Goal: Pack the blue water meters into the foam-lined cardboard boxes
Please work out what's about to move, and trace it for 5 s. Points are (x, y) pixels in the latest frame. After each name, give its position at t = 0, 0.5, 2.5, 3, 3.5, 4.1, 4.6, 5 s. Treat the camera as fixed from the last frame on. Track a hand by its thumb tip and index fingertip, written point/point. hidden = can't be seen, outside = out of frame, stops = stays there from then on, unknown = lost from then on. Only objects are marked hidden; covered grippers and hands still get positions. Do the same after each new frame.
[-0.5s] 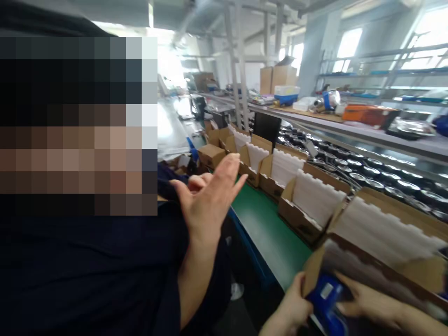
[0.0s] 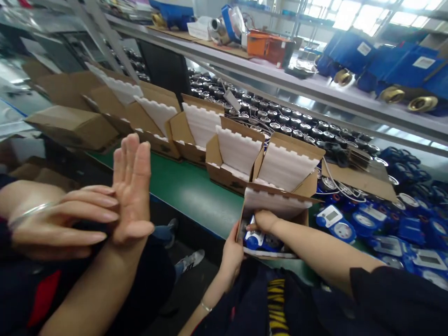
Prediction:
blue water meter: hidden (262, 250) (194, 190) (202, 184) stops
blue water meter: hidden hidden hidden hidden (339, 255) (344, 245) (369, 253) (365, 247)
foam-lined cardboard box: (274, 227) (279, 239) (196, 181) (203, 172) stops
foam-lined cardboard box: (286, 170) (286, 170) (284, 203) (282, 205) (275, 190) (260, 186) (265, 192) (267, 194)
left hand: (242, 240)/(238, 222) (241, 251)/(237, 233) (164, 197)/(179, 186) (250, 243)/(244, 227) (293, 236)/(294, 216) (276, 221)/(274, 225) (277, 225)/(276, 227) (280, 229)/(281, 220)

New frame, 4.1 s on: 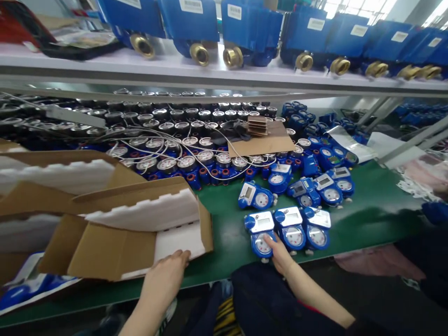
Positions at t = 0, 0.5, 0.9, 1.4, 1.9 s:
blue water meter: (261, 233) (247, 257) (224, 268) (176, 292) (154, 322)
foam-lined cardboard box: (143, 233) (149, 239) (143, 247) (133, 243) (133, 243)
left hand: (183, 261)/(187, 263) (183, 267)/(188, 266) (182, 273)/(187, 256) (152, 328)/(148, 251) outside/(144, 254)
right hand: (267, 236)/(265, 232) (263, 273)/(251, 247) unknown

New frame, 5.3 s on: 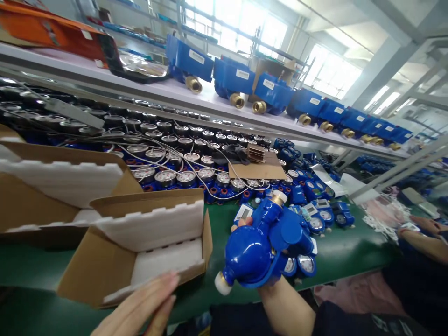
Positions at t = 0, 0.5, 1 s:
blue water meter: hidden (237, 266) (134, 296)
foam-lined cardboard box: (143, 247) (154, 248) (150, 269)

